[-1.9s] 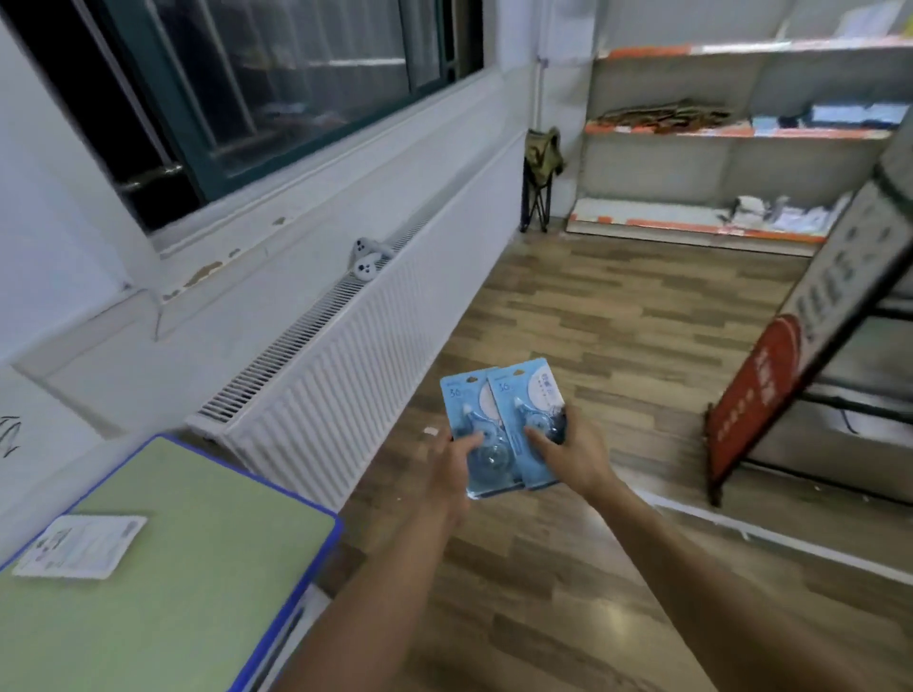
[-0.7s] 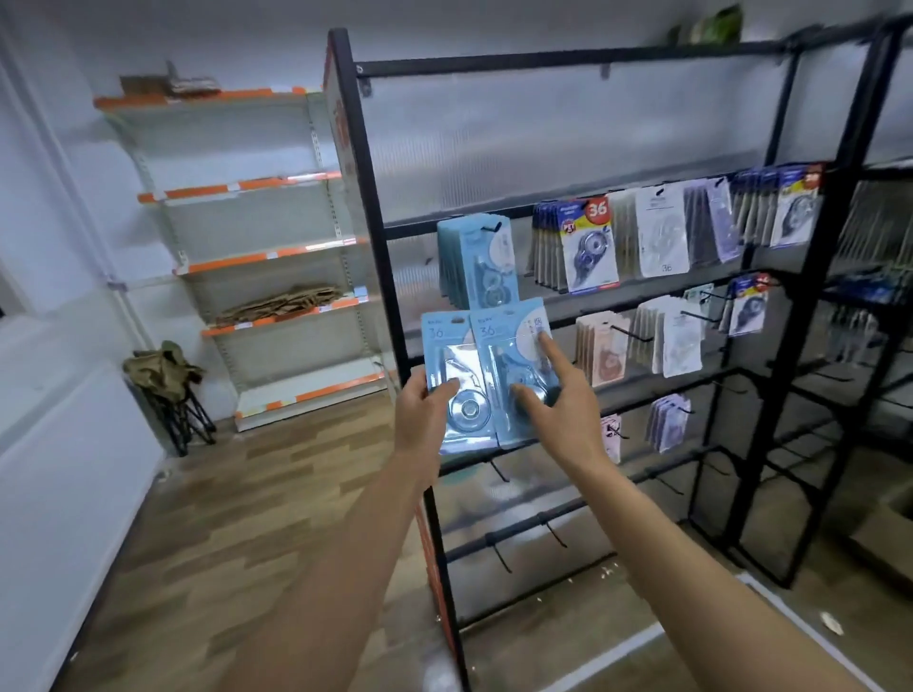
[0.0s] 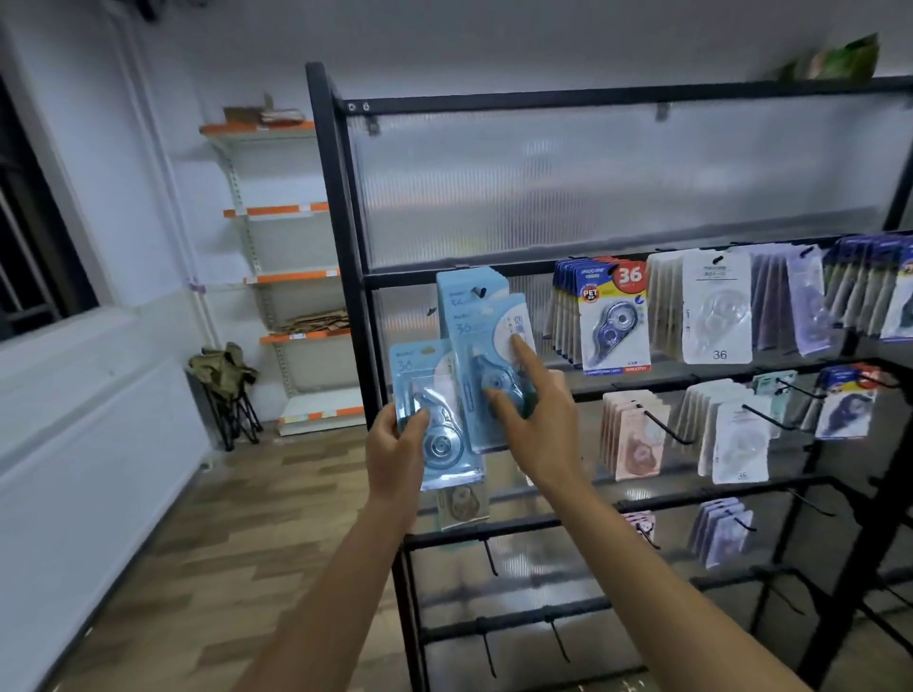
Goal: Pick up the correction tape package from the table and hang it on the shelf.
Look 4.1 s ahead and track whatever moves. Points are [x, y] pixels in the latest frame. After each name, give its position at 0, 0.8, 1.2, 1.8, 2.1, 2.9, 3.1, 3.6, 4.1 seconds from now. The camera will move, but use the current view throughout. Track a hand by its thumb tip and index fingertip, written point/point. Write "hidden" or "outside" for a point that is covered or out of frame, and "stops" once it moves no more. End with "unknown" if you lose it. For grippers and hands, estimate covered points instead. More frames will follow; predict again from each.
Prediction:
blue correction tape package: [432, 414] [485, 355] [485, 353] [487, 344] stops
left hand: [426, 412]/[429, 404] [472, 335]/[458, 301] [470, 338]/[452, 311] [442, 418]/[402, 383] [152, 647]/[111, 584] unknown
right hand: [492, 386]/[521, 332] [497, 361]/[497, 352] [504, 364]/[500, 323] [480, 426]/[472, 406] [193, 643]/[192, 594] unknown

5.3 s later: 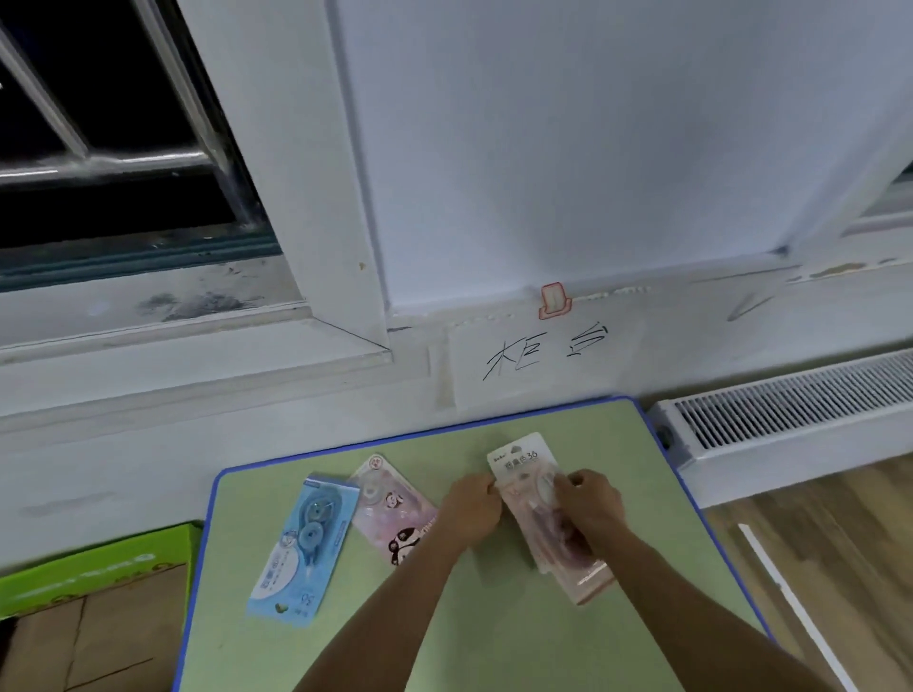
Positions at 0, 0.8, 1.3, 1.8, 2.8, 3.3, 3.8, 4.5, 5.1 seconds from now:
pink correction tape package: [531, 488] [833, 690] hidden hidden hidden hidden hidden hidden hidden
pink correction tape package: [559, 535] outside hidden hidden hidden hidden hidden hidden hidden
left hand: [495, 489]/[500, 506] outside unknown
right hand: [561, 476]/[563, 502] outside unknown

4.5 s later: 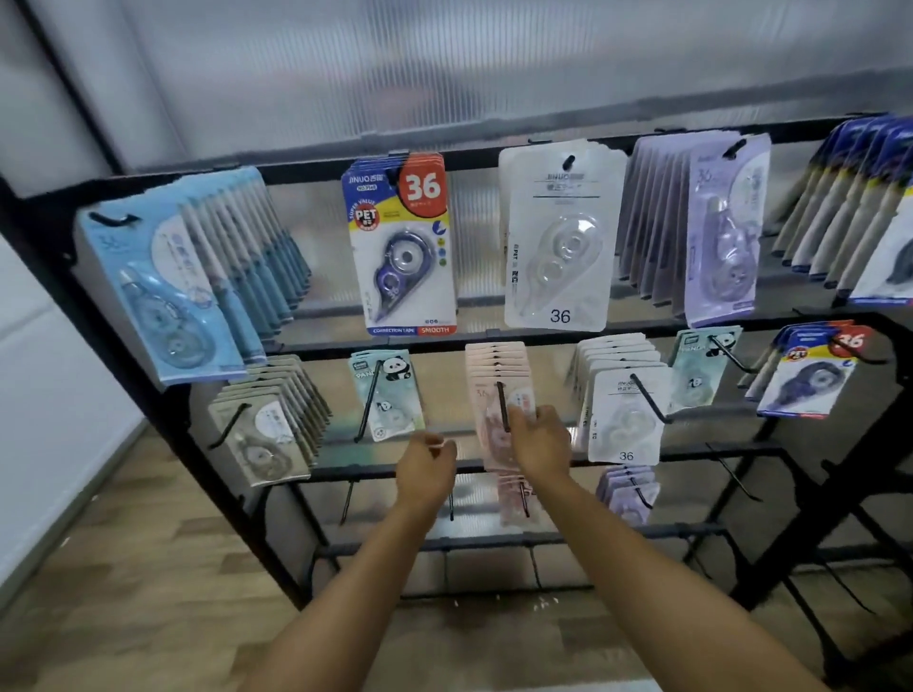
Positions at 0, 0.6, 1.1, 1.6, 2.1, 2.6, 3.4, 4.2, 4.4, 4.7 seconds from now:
left hand: [448, 439]/[445, 442] [250, 588]/[249, 569] outside unknown
right hand: [512, 405]/[526, 419] [278, 575]/[274, 577] outside unknown

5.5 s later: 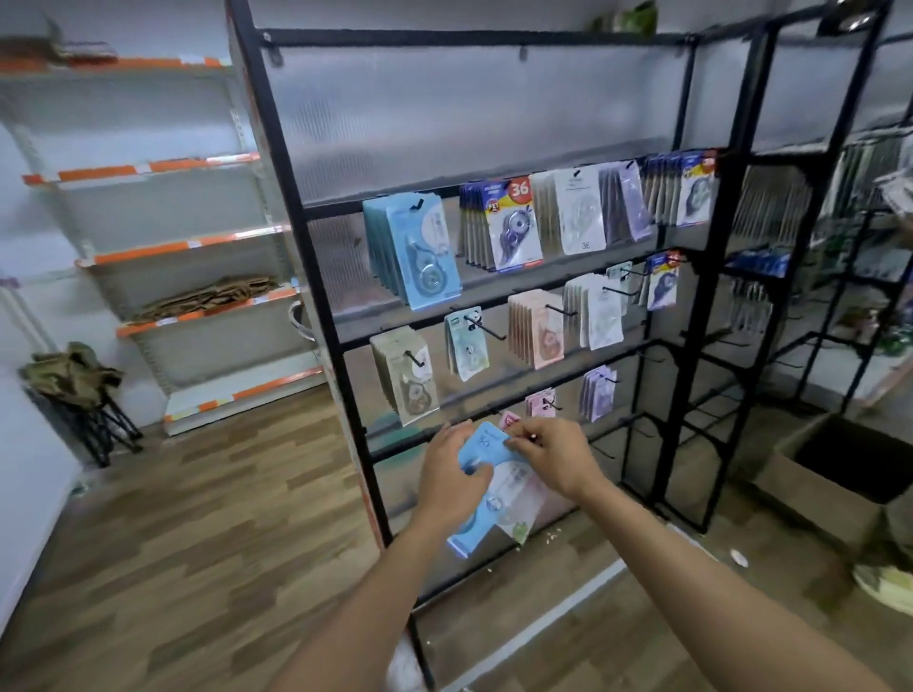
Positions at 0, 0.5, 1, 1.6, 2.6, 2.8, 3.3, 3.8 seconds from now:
blue correction tape package: [482, 488] [486, 338] [436, 254] [415, 259] [417, 257] [417, 257] hidden hidden
pink panda correction tape package: [522, 492] [532, 348] [498, 352] [492, 355] [608, 364] [628, 373] [604, 411] [571, 415]
left hand: [485, 465]/[479, 430] [469, 296]/[469, 295] [411, 207]/[412, 219] [407, 205]/[394, 209] [587, 318]/[580, 299] [610, 347]/[607, 338] [581, 388]/[574, 386] [572, 411]/[572, 409]
right hand: [509, 441]/[503, 446] [551, 333]/[527, 313] [513, 332]/[495, 307] [499, 331]/[491, 317] [591, 345]/[588, 339] [608, 357]/[604, 346] [594, 395]/[590, 394] [564, 406]/[561, 410]

